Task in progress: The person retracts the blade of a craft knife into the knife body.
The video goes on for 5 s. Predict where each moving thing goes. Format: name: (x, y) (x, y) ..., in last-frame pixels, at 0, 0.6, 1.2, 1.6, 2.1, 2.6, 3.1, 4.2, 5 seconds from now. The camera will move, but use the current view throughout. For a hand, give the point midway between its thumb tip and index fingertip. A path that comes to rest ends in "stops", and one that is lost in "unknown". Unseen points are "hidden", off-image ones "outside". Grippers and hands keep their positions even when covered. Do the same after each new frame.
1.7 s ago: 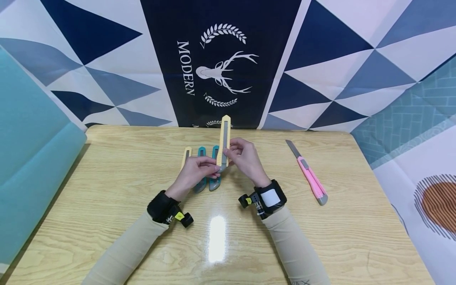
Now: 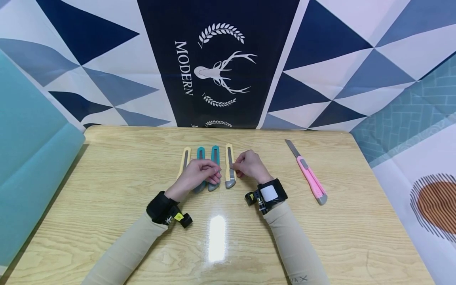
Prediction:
pink craft knife: (311, 177) (311, 177) (309, 174) (305, 174) (289, 168) (252, 160) (241, 159) stops
left hand: (226, 170) (226, 170) (228, 172) (228, 172) (229, 172) (235, 176) (239, 181) stops
right hand: (240, 167) (274, 151) (311, 162) (309, 166) (294, 152) (265, 140) (253, 140) (250, 141) (250, 142)

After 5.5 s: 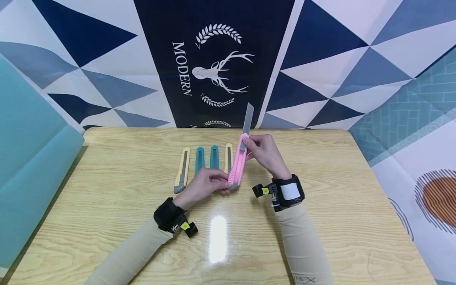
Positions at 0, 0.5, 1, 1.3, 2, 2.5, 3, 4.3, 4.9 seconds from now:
pink craft knife: (239, 161) (237, 159) (237, 159) (238, 158) (237, 158) (236, 158) (236, 157) (234, 152) (233, 151)
left hand: (238, 182) (237, 181) (237, 180) (237, 180) (236, 179) (236, 179) (235, 177) (233, 172) (233, 172)

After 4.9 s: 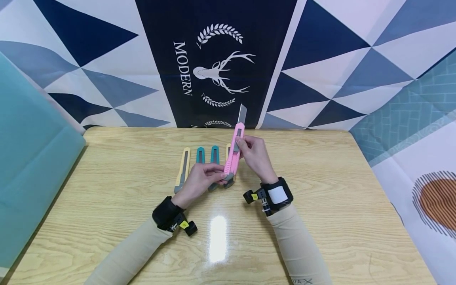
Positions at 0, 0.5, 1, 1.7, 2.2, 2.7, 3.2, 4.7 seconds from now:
pink craft knife: (234, 151) (233, 151) (233, 150) (232, 150) (231, 150) (230, 146) (229, 145) (227, 143)
left hand: (234, 172) (234, 173) (233, 172) (233, 172) (232, 171) (230, 167) stops
right hand: (243, 141) (241, 143) (240, 143) (239, 145) (237, 146) (236, 145) (236, 146) (233, 148)

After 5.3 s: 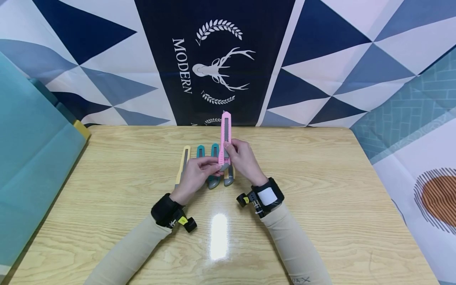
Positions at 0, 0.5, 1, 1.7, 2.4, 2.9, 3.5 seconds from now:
pink craft knife: (225, 141) (224, 141) (224, 139) (224, 140) (224, 140) (225, 141) (250, 144)
right hand: (232, 146) (230, 147) (230, 146) (229, 148) (229, 148) (234, 143) (260, 146)

